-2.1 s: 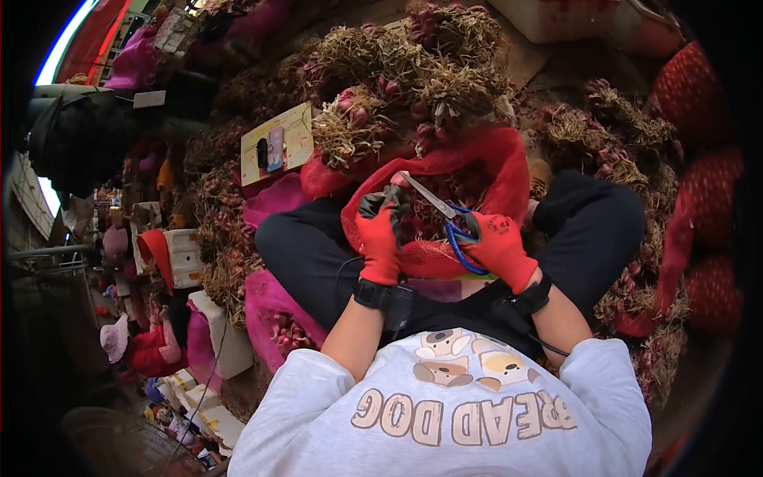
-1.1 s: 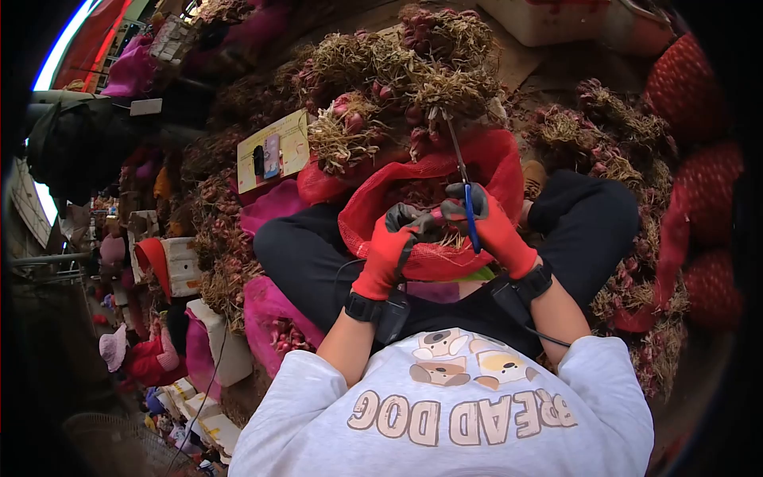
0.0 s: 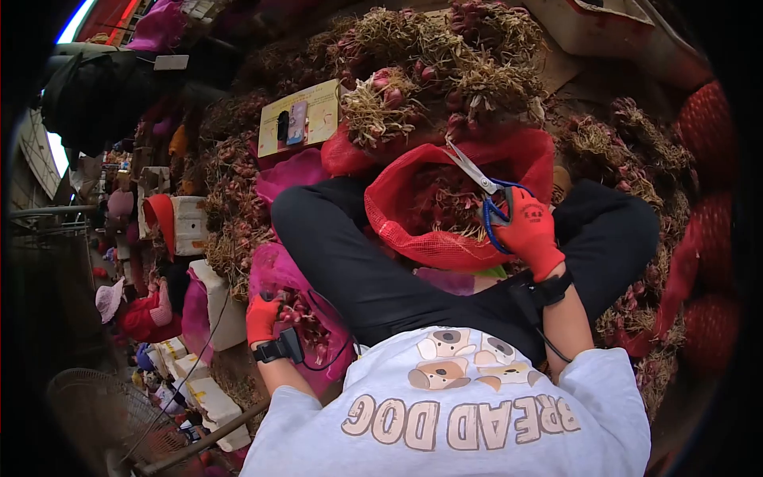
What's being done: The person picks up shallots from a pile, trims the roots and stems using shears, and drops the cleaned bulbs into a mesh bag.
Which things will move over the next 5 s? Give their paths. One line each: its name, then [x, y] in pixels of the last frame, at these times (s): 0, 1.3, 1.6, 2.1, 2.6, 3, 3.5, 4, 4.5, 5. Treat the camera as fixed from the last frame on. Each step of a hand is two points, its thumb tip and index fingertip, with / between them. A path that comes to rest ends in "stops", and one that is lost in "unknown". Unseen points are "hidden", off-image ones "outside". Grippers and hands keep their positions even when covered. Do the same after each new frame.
blue-handled shears: [490, 190] [492, 181] [493, 190] [509, 183] [495, 188] [506, 182] [529, 175] [501, 179] [479, 221] [485, 221]
shallot with pale stem: hidden [462, 202] [462, 204] [475, 204] [478, 209] [481, 201] [482, 195] [445, 194] [434, 197] [447, 195]
left hand: [280, 297]/[268, 298] [459, 226]/[462, 186] [463, 226]/[464, 199] [451, 192]/[457, 184] [470, 210]/[467, 203] [465, 194]/[471, 203] [468, 192]/[479, 182] [433, 193]/[444, 194] [419, 207]/[426, 186] [436, 216]/[437, 185]
right hand: [489, 214]/[507, 195] [482, 219]/[478, 196] [483, 222]/[480, 206] [495, 203]/[490, 196] [483, 210]/[490, 198] [491, 194]/[488, 195] [516, 178]/[507, 179] [489, 203]/[502, 189] [471, 247]/[492, 221] [478, 239]/[493, 229]

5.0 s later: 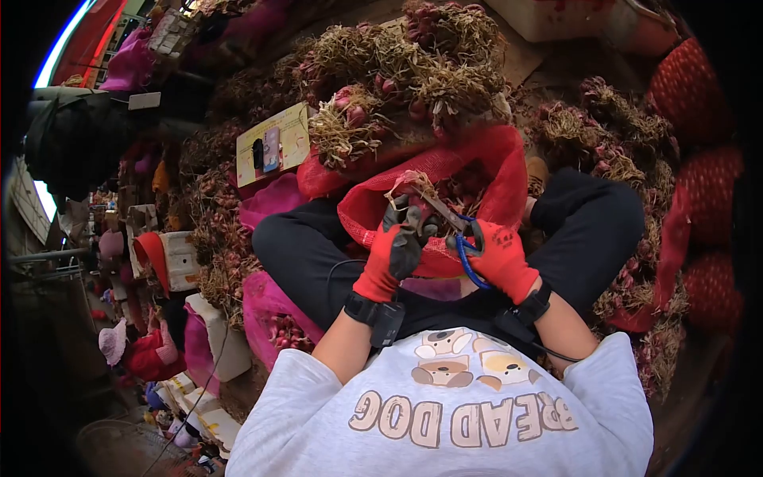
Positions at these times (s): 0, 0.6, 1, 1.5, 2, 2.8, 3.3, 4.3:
blue-handled shears: [459, 227] [451, 238] [452, 249] [456, 240] [455, 241] [468, 219] [456, 222] [457, 225]
shallot with pale stem: [416, 206] [402, 214] [383, 197] [410, 209] [401, 205] [420, 207] [406, 189] [406, 193]
left hand: [408, 228]/[406, 198] [383, 213]/[402, 202] [383, 212]/[376, 186] [409, 226]/[403, 196] [397, 225]/[395, 197] [405, 208]/[415, 199] [390, 198]/[390, 195] [391, 205]/[391, 203]
right hand: [453, 245]/[468, 232] [456, 245]/[447, 269] [448, 261]/[447, 267] [447, 256]/[459, 259] [447, 257]/[458, 258] [464, 233]/[459, 240] [459, 243]/[468, 231] [454, 247]/[471, 235]

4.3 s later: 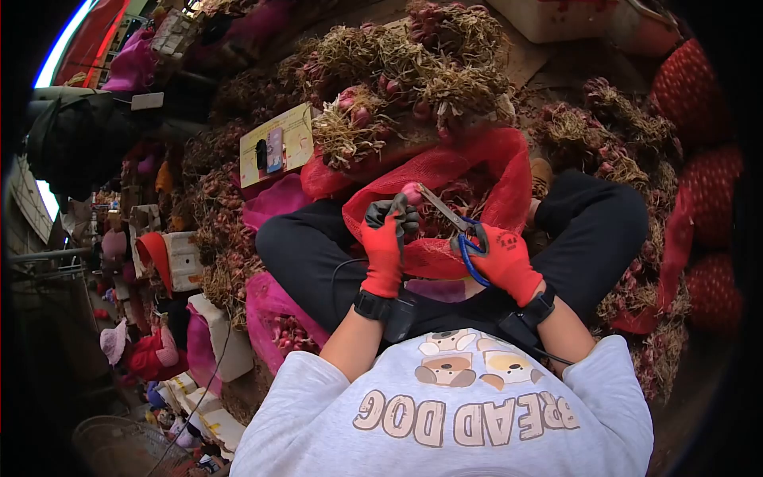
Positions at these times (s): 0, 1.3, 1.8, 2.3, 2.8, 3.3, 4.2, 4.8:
blue-handled shears: [461, 227] [459, 180] [452, 199] [469, 184] [452, 193] [443, 217] [450, 210] [457, 187]
shallot with pale stem: [411, 194] [439, 211] [442, 217] [446, 201] [429, 202] [371, 184] [386, 188] [442, 210]
left hand: [396, 206]/[396, 204] [426, 203]/[435, 201] [422, 206]/[431, 200] [431, 208]/[441, 204] [430, 219]/[433, 196] [379, 205]/[374, 186] [387, 203]/[387, 187] [440, 235]/[441, 202]
right hand: [459, 248]/[475, 236] [453, 204]/[444, 209] [450, 223]/[442, 208] [461, 202]/[452, 195] [449, 214]/[447, 205] [453, 230]/[451, 217] [457, 226]/[465, 215] [456, 207]/[456, 192]

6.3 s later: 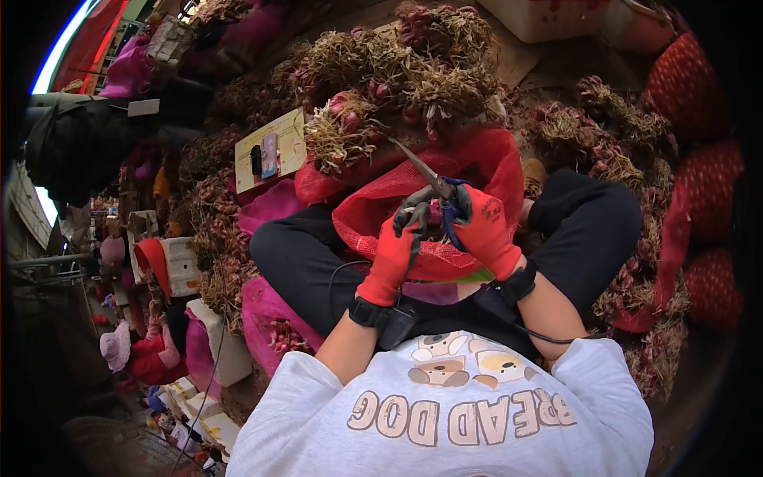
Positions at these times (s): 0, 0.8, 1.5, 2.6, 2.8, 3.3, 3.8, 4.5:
blue-handled shears: [441, 188] [463, 184] [452, 182] [434, 218] [443, 199] [437, 205] [450, 195] [440, 242]
shallot with pale stem: [434, 211] [441, 217] [427, 219] [364, 195] [388, 214] [418, 216] [419, 218] [374, 236]
left hand: [422, 214]/[427, 195] [441, 235]/[440, 194] [428, 225]/[427, 199] [362, 198]/[360, 174] [386, 213]/[390, 193] [419, 232]/[419, 198] [417, 227]/[423, 201] [382, 255]/[376, 215]
right hand: [442, 210]/[447, 190] [451, 215]/[441, 208] [440, 208]/[446, 191] [441, 234]/[443, 219] [448, 215]/[450, 202] [434, 227]/[433, 213] [442, 219]/[439, 207] [447, 259]/[460, 247]

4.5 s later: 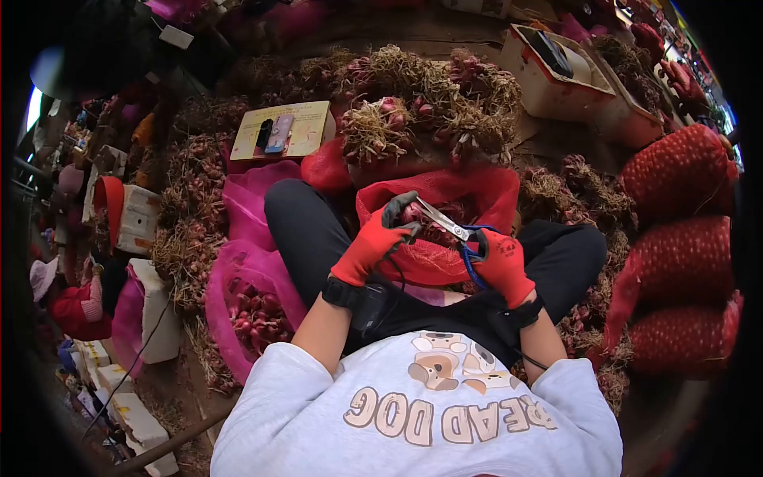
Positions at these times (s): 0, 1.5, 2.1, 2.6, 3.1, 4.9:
blue-handled shears: [461, 235] [451, 209] [442, 199] [453, 207] [447, 183] [472, 219]
shallot with pale stem: [412, 213] [398, 178] [416, 195] [406, 187] [424, 196] hidden
left hand: [418, 230]/[417, 197] [399, 189]/[407, 167] [411, 211]/[423, 186] [408, 195]/[414, 172] [425, 211]/[428, 176] [207, 327]/[210, 315]
right hand: [465, 250]/[477, 242] [454, 222]/[461, 212] [442, 213]/[446, 202] [459, 218]/[460, 209] [437, 201]/[439, 189] [483, 230]/[490, 223]

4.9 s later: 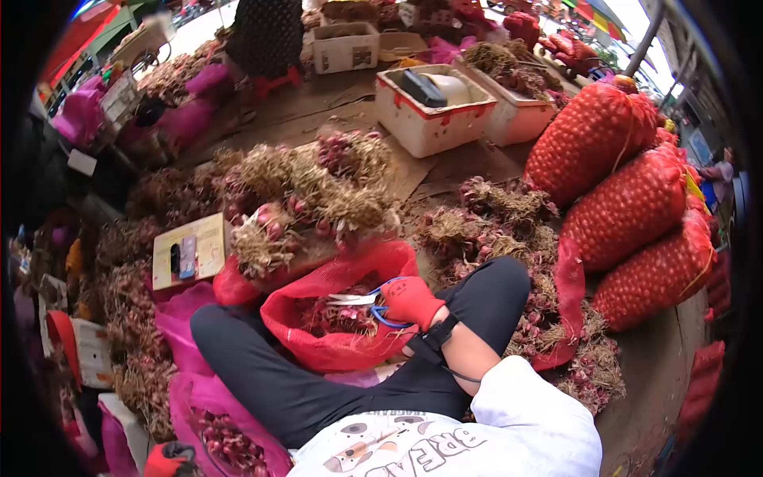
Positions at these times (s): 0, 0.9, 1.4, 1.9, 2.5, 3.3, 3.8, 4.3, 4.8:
blue-handled shears: [370, 301] [370, 302] [394, 297] [390, 301] [379, 272] [375, 232] [356, 267] [342, 260] [351, 270]
reddish shallot with dry stalk: hidden hidden hidden hidden hidden [332, 234] [308, 251] stops
left hand: [183, 455]/[181, 445] [178, 428]/[165, 405] [249, 270]/[242, 256] [235, 286]/[228, 273] [118, 312]/[110, 285] [344, 240]/[331, 232] [315, 256]/[308, 247] stops
right hand: [384, 308]/[389, 297] [381, 311]/[383, 297] [401, 312]/[410, 296] [396, 313]/[404, 296] [375, 288]/[387, 274] [365, 244]/[387, 244] [357, 272]/[361, 289] [342, 270]/[346, 274] [347, 278]/[364, 291]

